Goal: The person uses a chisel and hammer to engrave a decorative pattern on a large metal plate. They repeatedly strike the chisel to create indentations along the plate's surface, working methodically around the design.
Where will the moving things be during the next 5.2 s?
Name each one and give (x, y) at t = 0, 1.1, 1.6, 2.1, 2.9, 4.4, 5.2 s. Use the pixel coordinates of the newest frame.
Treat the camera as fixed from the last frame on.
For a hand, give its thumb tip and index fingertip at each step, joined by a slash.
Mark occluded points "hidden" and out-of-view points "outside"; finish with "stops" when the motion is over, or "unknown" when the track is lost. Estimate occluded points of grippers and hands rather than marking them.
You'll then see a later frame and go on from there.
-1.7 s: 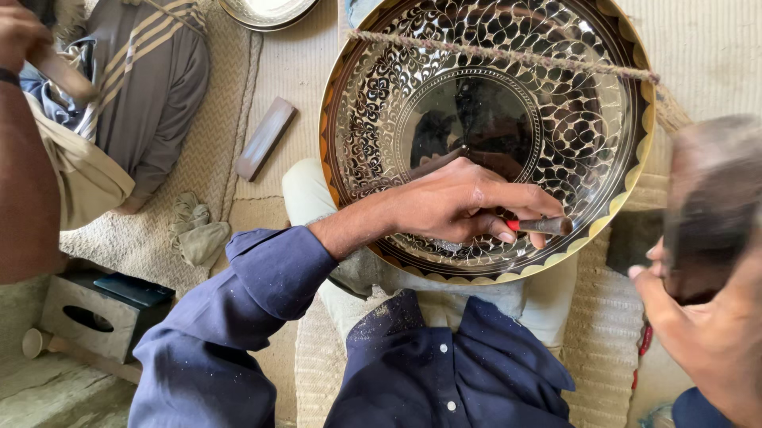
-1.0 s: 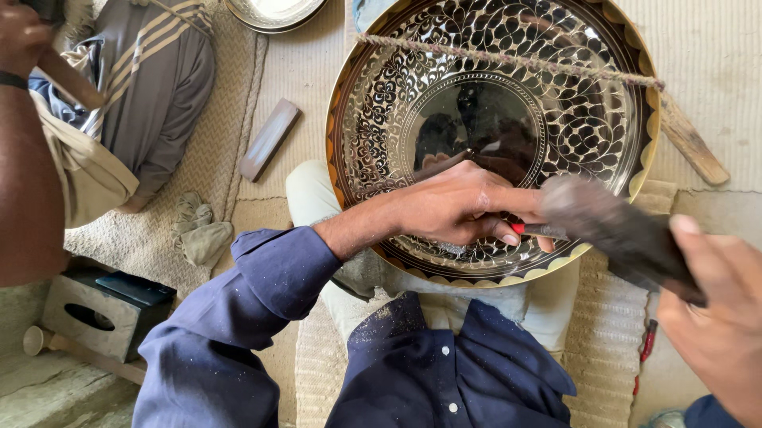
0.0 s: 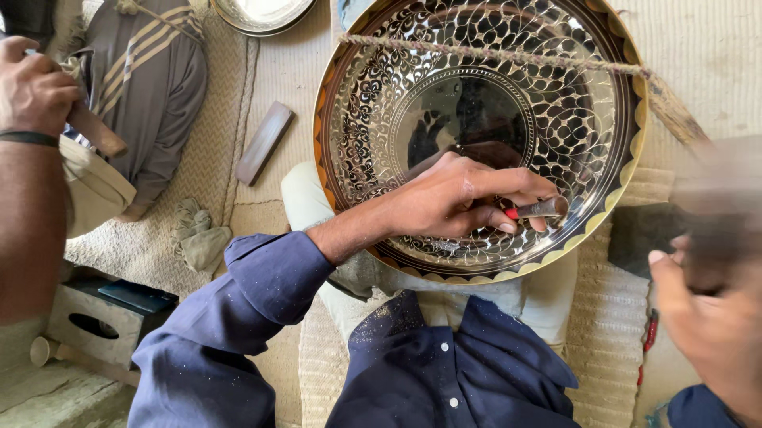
metal chisel with red band: (536, 209) (539, 216) (529, 217) (540, 218) (540, 197) (541, 231) (544, 229)
dark wooden mallet: (717, 224) (650, 220) (605, 224) (675, 215) (671, 208) (740, 323) (653, 254)
left hand: (513, 230)/(553, 188) (516, 230)/(566, 201) (500, 224)/(553, 209) (502, 220)/(562, 200) (516, 218)/(558, 178) (522, 246)/(573, 215) (519, 244)/(575, 210)
right hand: (653, 269)/(683, 256) (645, 260)/(696, 227) (652, 267)/(710, 216) (661, 269)/(699, 229) (672, 271)/(704, 244) (669, 300)/(710, 295) (662, 296)/(702, 252)

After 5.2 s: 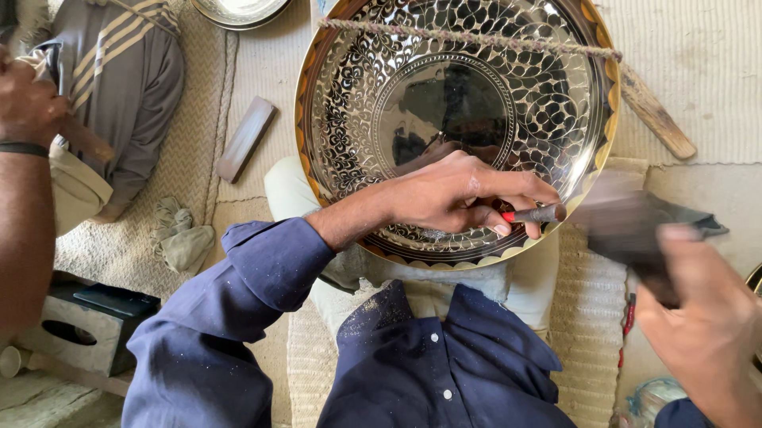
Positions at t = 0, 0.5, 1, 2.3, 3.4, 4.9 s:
metal chisel with red band: (533, 215) (535, 217) (536, 217) (548, 206) stops
dark wooden mallet: (637, 238) (676, 231) (655, 237) (694, 232) (660, 230) (726, 214)
left hand: (509, 232)/(563, 196) (504, 225)/(563, 198) (497, 220)/(565, 201) (519, 225)/(575, 185) (523, 226)/(569, 181) (527, 227)/(572, 188)
right hand: (646, 278)/(682, 233) (651, 277)/(687, 244) (667, 281)/(683, 244) (657, 280)/(694, 260) (670, 276)/(715, 240) (671, 267)/(715, 220)

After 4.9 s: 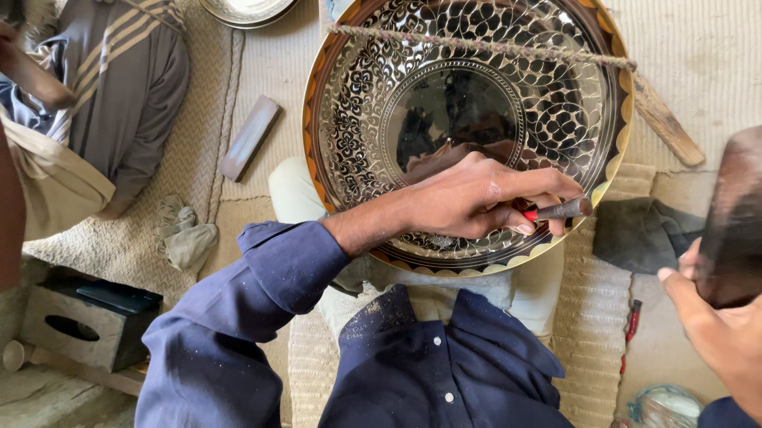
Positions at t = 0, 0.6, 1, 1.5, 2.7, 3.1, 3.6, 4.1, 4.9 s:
metal chisel with red band: (556, 212) (561, 186) (561, 239) (561, 237) (562, 240) (566, 237) (566, 215) (530, 245) (534, 237)
dark wooden mallet: (732, 220) (659, 297) (691, 304) (640, 271) (655, 275) (660, 269) (696, 280) (683, 342) (645, 261)
left hand: (533, 230)/(581, 191) (541, 217)/(582, 168) (531, 245)/(600, 228) (533, 248)/(600, 226) (535, 253)/(597, 229) (540, 254)/(606, 231) (543, 243)/(597, 207) (502, 258)/(556, 240) (511, 255)/(565, 225)
right hand: (676, 272)/(720, 225) (568, 288)/(647, 270) (610, 320)/(714, 314) (643, 321)/(678, 296) (681, 326)/(701, 291) (682, 320)/(711, 300) (611, 297)/(684, 276) (628, 323)/(757, 328) (616, 305)/(679, 273)

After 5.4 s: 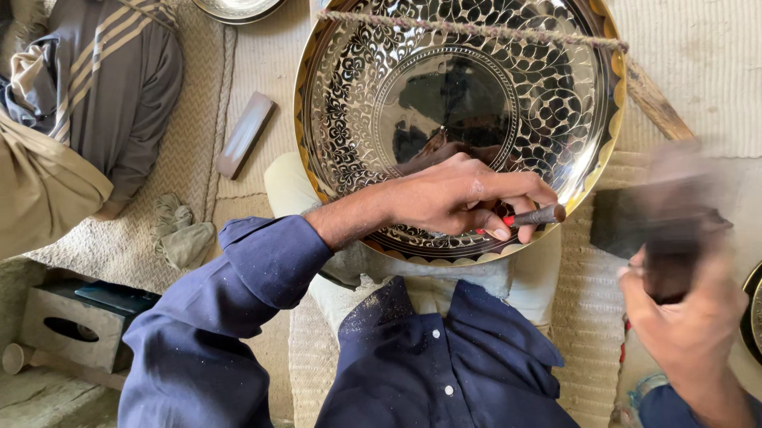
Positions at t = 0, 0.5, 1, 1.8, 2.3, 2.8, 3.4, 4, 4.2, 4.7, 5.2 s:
metal chisel with red band: (533, 218) (536, 219) (538, 221) (397, 167) (394, 194) (387, 189) (389, 187) (389, 187) (387, 187) (391, 193) (385, 191)
dark wooden mallet: (675, 228) (636, 227) (702, 221) (647, 265) (591, 202) (511, 149) (488, 148) (487, 132) (484, 133) (480, 162) (494, 117)
left hand: (506, 234)/(558, 202) (508, 234)/(564, 205) (500, 232)/(564, 209) (418, 188)/(401, 145) (410, 212)/(386, 177) (407, 208)/(381, 175) (406, 204)/(383, 173) (402, 208)/(380, 172) (401, 209)/(379, 172) (403, 212)/(381, 175) (399, 207)/(380, 174)
right hand: (633, 269)/(688, 223) (635, 279)/(683, 234) (636, 273)/(686, 235) (563, 272)/(640, 240) (599, 247)/(640, 189) (575, 196)/(542, 116) (593, 193)/(512, 121) (580, 190)/(514, 114) (576, 192)/(520, 108) (576, 186)/(499, 124) (569, 174)/(526, 87)

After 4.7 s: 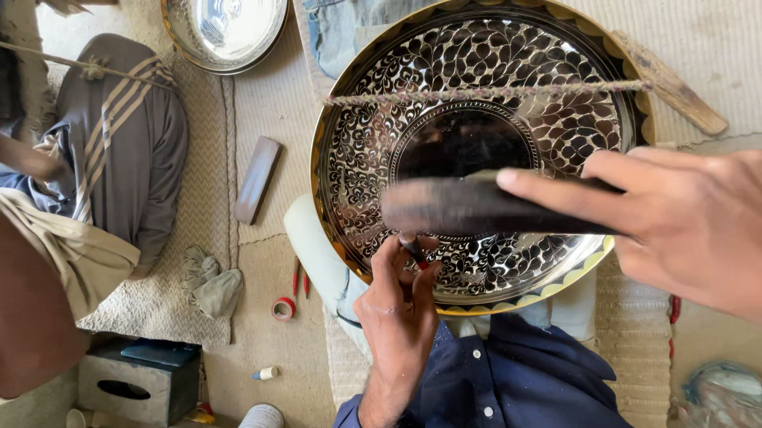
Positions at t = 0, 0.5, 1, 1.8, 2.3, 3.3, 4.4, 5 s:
metal chisel with red band: (414, 250) (409, 251) (425, 233) (453, 225) (444, 225) (455, 232) (460, 233) (483, 213)
dark wooden mallet: (502, 206) (512, 165) (538, 200) (720, 146) (550, 191) (547, 203) (539, 195) (636, 156)
left hand: (430, 266)/(402, 235) (425, 263)/(402, 238) (451, 249)/(420, 217) (463, 245)/(450, 211) (457, 239)/(441, 209) (452, 239)/(446, 208) (457, 238)/(452, 208) (484, 230)/(486, 193)
right hand: (610, 220)/(519, 170) (603, 215)/(546, 138) (654, 223)/(576, 163) (653, 217)/(673, 218) (647, 217)/(588, 160) (654, 218)/(581, 169) (657, 208)/(580, 167) (645, 218)/(664, 192)

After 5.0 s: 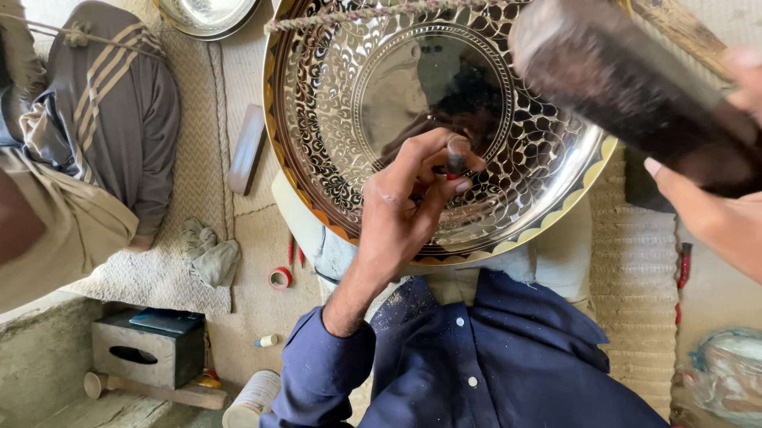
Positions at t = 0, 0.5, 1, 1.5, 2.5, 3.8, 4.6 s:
metal chisel with red band: (456, 158) (462, 157) (462, 154) (465, 153) (471, 156) (449, 182) (449, 177)
dark wooden mallet: (637, 95) (560, 114) (620, 78) (577, 112) (596, 105) (550, 143) (536, 107)
left hand: (460, 178)/(455, 135) (467, 178)/(460, 133) (461, 175)/(457, 132) (460, 168)/(463, 137) (458, 174)/(470, 137) (470, 203)/(446, 167) (467, 199)/(446, 159)
right hand: (647, 165)/(669, 134) (659, 162)/(604, 88) (672, 158)/(645, 79) (667, 144)/(640, 69) (667, 161)/(652, 69) (614, 184)/(604, 90) (670, 157)/(555, 92)

